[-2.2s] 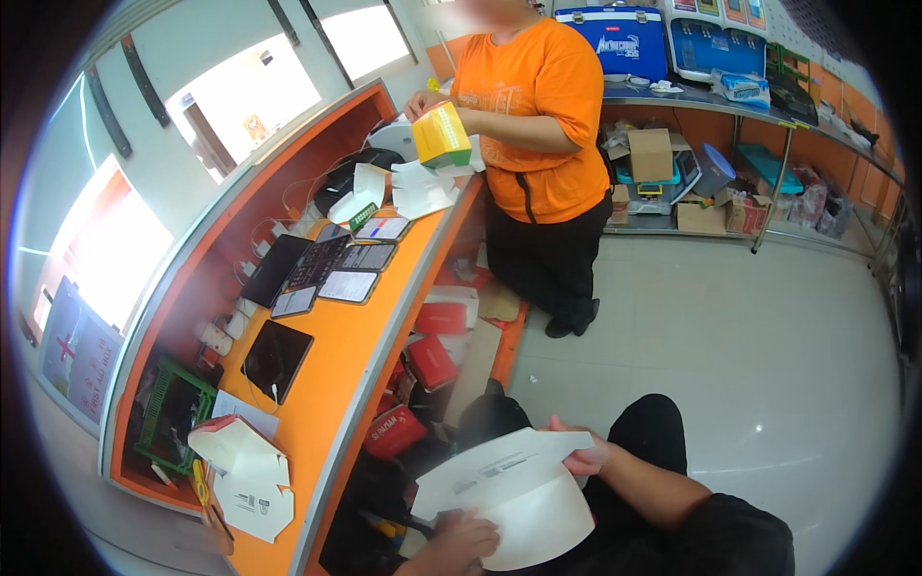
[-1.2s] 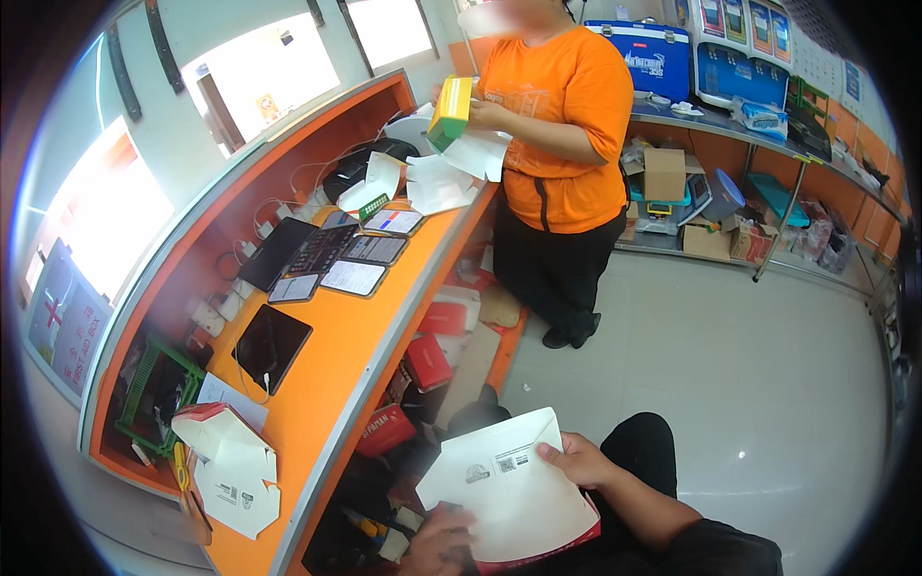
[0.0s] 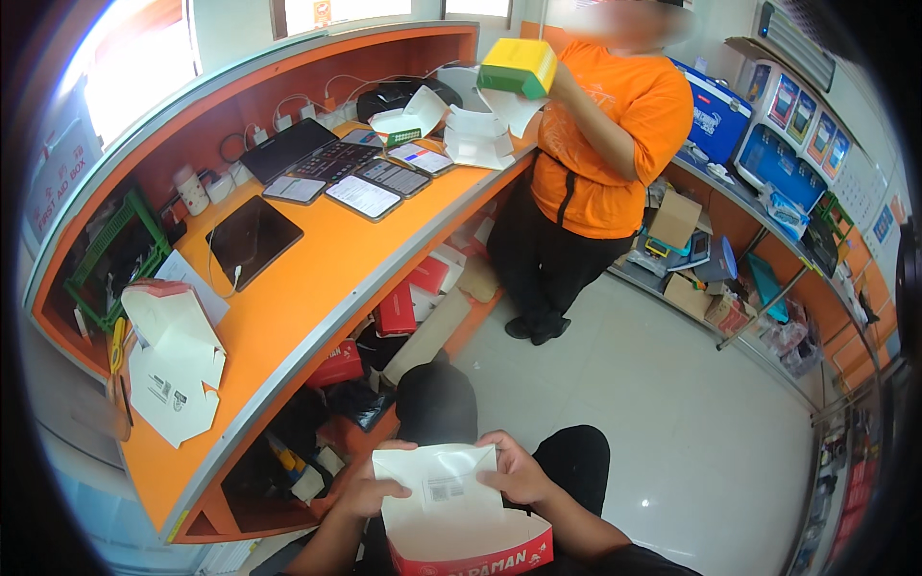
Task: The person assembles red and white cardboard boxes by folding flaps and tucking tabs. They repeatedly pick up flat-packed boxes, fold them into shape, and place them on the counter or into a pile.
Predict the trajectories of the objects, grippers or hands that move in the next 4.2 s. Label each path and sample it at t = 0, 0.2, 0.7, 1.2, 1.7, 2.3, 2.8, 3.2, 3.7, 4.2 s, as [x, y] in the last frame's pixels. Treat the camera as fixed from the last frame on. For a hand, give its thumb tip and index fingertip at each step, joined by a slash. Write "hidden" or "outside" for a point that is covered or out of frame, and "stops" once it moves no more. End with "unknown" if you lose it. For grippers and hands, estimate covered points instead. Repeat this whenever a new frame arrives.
red and white cardboard box: [458, 511] [461, 520] [460, 510] [436, 445] [426, 418] [411, 419] [409, 427] [410, 426] [459, 415] [485, 435]
left hand: [405, 494]/[411, 449] [407, 498]/[414, 459] [413, 496]/[436, 455] [359, 460]/[395, 431] [366, 434]/[399, 408] [366, 434]/[393, 408] [371, 429]/[411, 408] [371, 429]/[414, 407] [387, 431]/[385, 405] [424, 457]/[411, 419]
right hand: [477, 478]/[472, 447] [479, 482]/[472, 455] [476, 470]/[464, 449] [500, 440]/[514, 408] [498, 451]/[510, 424] [456, 485]/[450, 469] [455, 484]/[458, 447] [465, 485]/[461, 452] [503, 455]/[513, 406] [555, 416]/[522, 406]

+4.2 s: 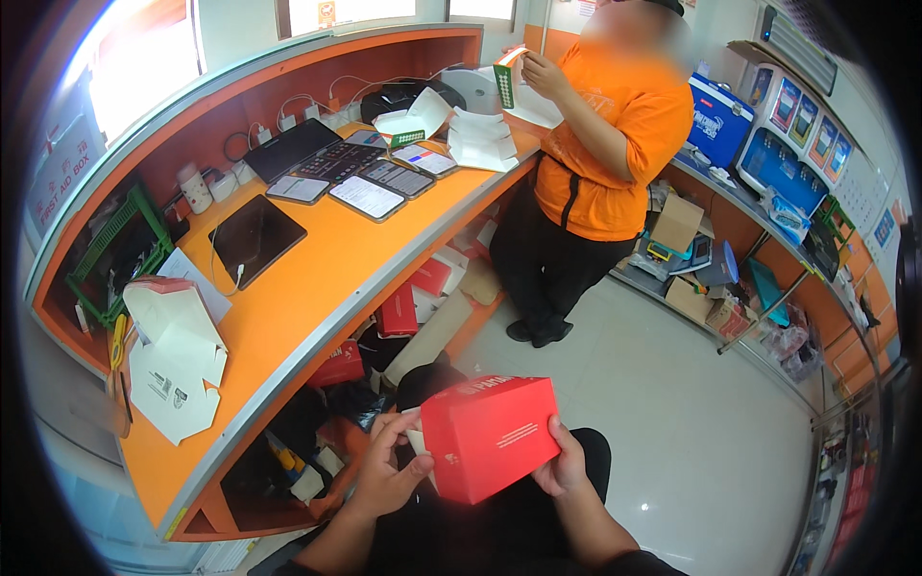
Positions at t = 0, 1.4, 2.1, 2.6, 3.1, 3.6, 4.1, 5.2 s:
red and white cardboard box: [487, 436] [539, 399] hidden hidden hidden hidden hidden hidden
red and white cardboard box: [176, 356] [176, 356] [176, 356] [176, 356] [176, 356] [172, 346] [173, 357] [408, 446]
left hand: [425, 457]/[413, 419] [427, 458]/[430, 438] [458, 548]/[468, 558] [485, 559]/[510, 571] [274, 403]/[246, 380] [225, 336]/[207, 328] [222, 374]/[218, 371] [439, 518]/[451, 484]
right hand: [557, 418]/[523, 408] [557, 408]/[545, 407] [494, 380]/[480, 374] [527, 409]/[511, 401] [536, 425]/[522, 419] [535, 429]/[522, 425] [519, 436]/[504, 426] [483, 451]/[483, 422]

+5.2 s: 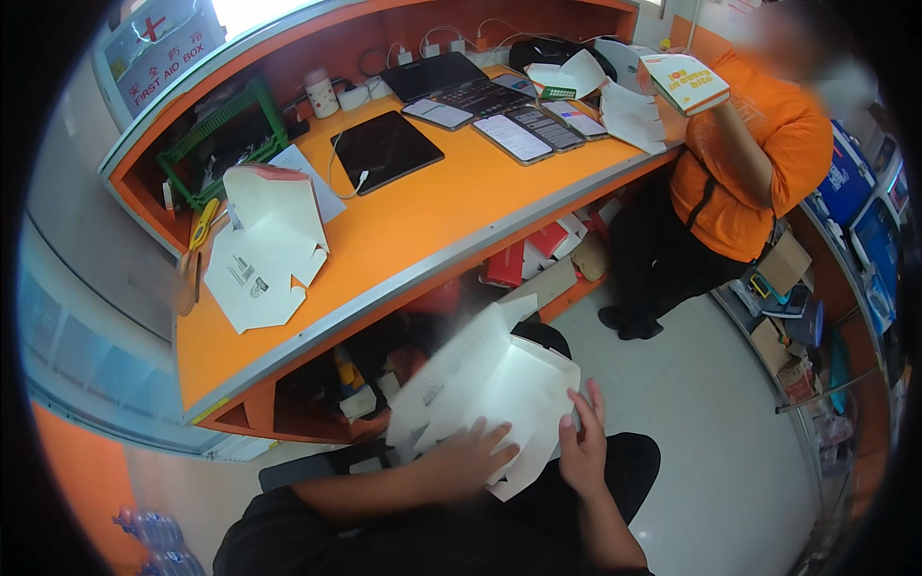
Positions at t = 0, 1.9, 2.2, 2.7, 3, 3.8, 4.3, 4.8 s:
red and white cardboard box: [487, 396] [491, 379] [497, 362] [498, 404] [491, 400] [503, 396] [510, 391] [540, 421]
left hand: [484, 477]/[511, 446] [500, 458]/[510, 441] [450, 413]/[457, 372] [486, 422]/[484, 374] [502, 442]/[511, 404] [531, 445]/[544, 411] [539, 455]/[555, 439] [475, 467]/[483, 471]
right hand: [558, 424]/[568, 395] [536, 455]/[542, 445] [497, 483]/[512, 457] [519, 482]/[533, 453] [531, 479]/[539, 449] [540, 471]/[550, 449] [540, 471]/[558, 460] [630, 409]/[583, 396]

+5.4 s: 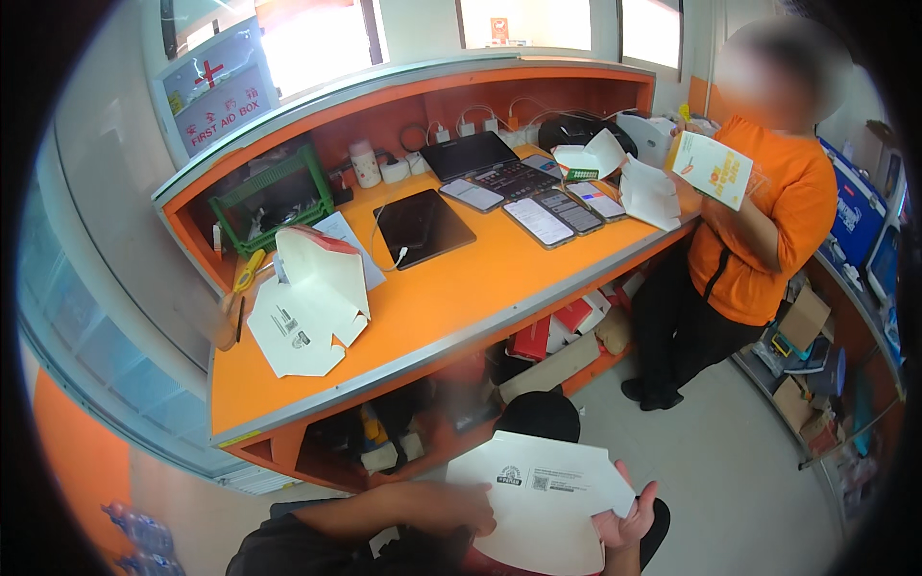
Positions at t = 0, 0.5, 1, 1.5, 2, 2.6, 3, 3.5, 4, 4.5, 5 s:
red and white cardboard box: [540, 504] [534, 512] [529, 505] [508, 514] [509, 522] [509, 450] [538, 430] [534, 429] [530, 440] [514, 435] [573, 462]
left hand: [456, 527]/[470, 533] [474, 504]/[498, 492] [492, 478]/[499, 461] [485, 486]/[501, 444] [470, 494]/[489, 477] [471, 443]/[505, 424] [474, 438]/[508, 427] [488, 440]/[515, 425] [486, 444]/[531, 436] [482, 448]/[524, 436] [508, 454]/[514, 412]
right hand: [657, 492]/[606, 465] [564, 496]/[559, 481] [586, 477]/[573, 471] [554, 495]/[559, 467] [539, 502]/[540, 488] [518, 510]/[526, 476] [584, 481]/[585, 470] [531, 504]/[563, 486] [534, 508]/[557, 480] [533, 509]/[561, 471] [633, 487]/[617, 459]

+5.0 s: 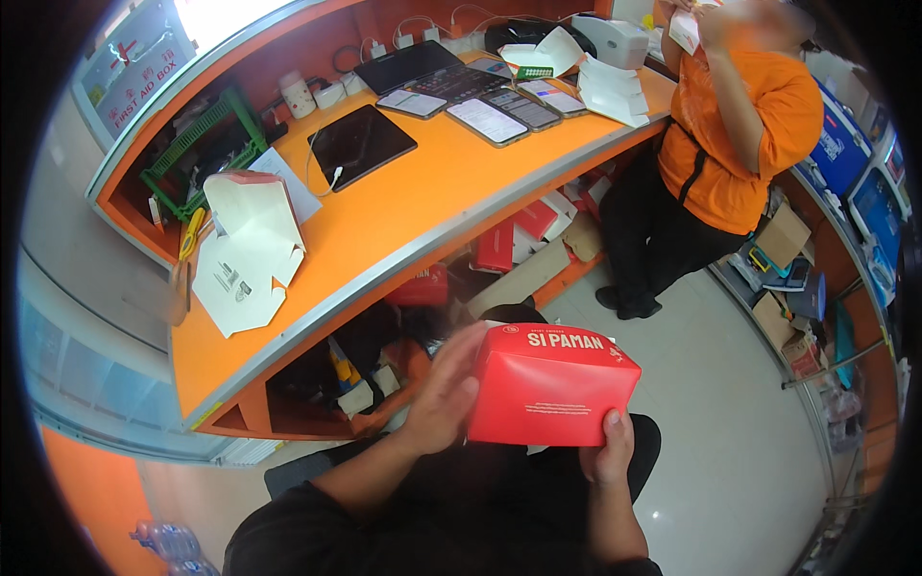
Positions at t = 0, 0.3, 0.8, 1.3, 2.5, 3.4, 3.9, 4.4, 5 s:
red and white cardboard box: [248, 252] [248, 252] [248, 252] [248, 252] [246, 243] [279, 304] [445, 372] [457, 360] [449, 360]
left hand: [475, 383]/[477, 333] [487, 409]/[487, 365] [492, 395]/[477, 360] [488, 392]/[485, 350] [306, 244]/[262, 228] [350, 407]/[346, 395] [500, 457]/[508, 426] [466, 405]/[475, 400] [477, 413]/[483, 413]
right hand: [620, 410]/[599, 379] [634, 403]/[605, 382] [628, 402]/[597, 381] [603, 421]/[594, 384] [582, 353]/[570, 346] [585, 341]/[578, 328] [532, 411]/[553, 363] [546, 428]/[546, 426] [521, 429]/[515, 423]

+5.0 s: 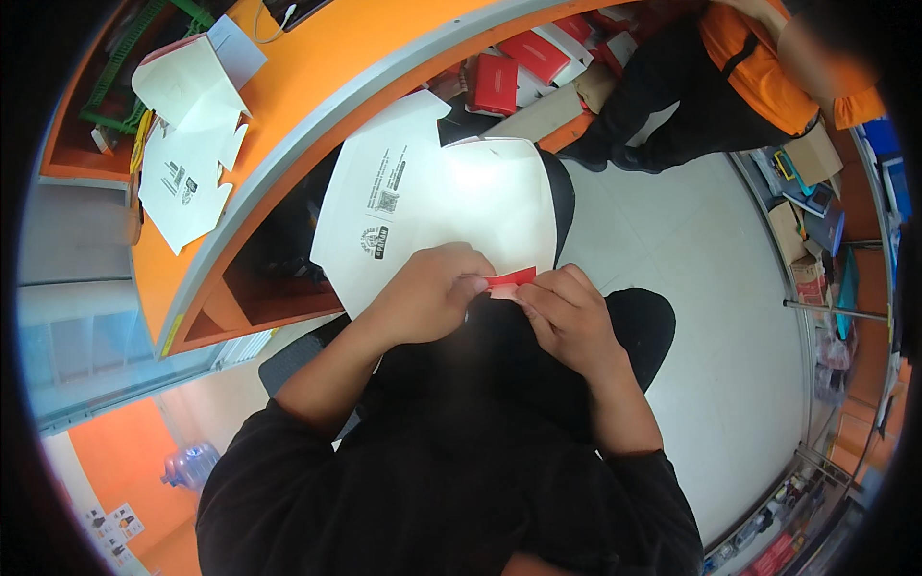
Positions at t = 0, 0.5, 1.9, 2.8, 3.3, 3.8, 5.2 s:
red and white cardboard box: [439, 213] [459, 204] [501, 226] [494, 339] [502, 326] [500, 341] [479, 351]
left hand: [476, 280]/[483, 280] [414, 298]/[436, 262] [433, 312]/[366, 206] [425, 295]/[432, 249] [456, 278]/[458, 263] [458, 283]/[470, 276] [422, 281]/[432, 282]
right hand: [529, 301]/[523, 295] [541, 278]/[556, 275] [500, 364]/[492, 348] [572, 289]/[568, 261] [608, 299]/[574, 271] [586, 355]/[540, 291] [513, 310]/[508, 288]

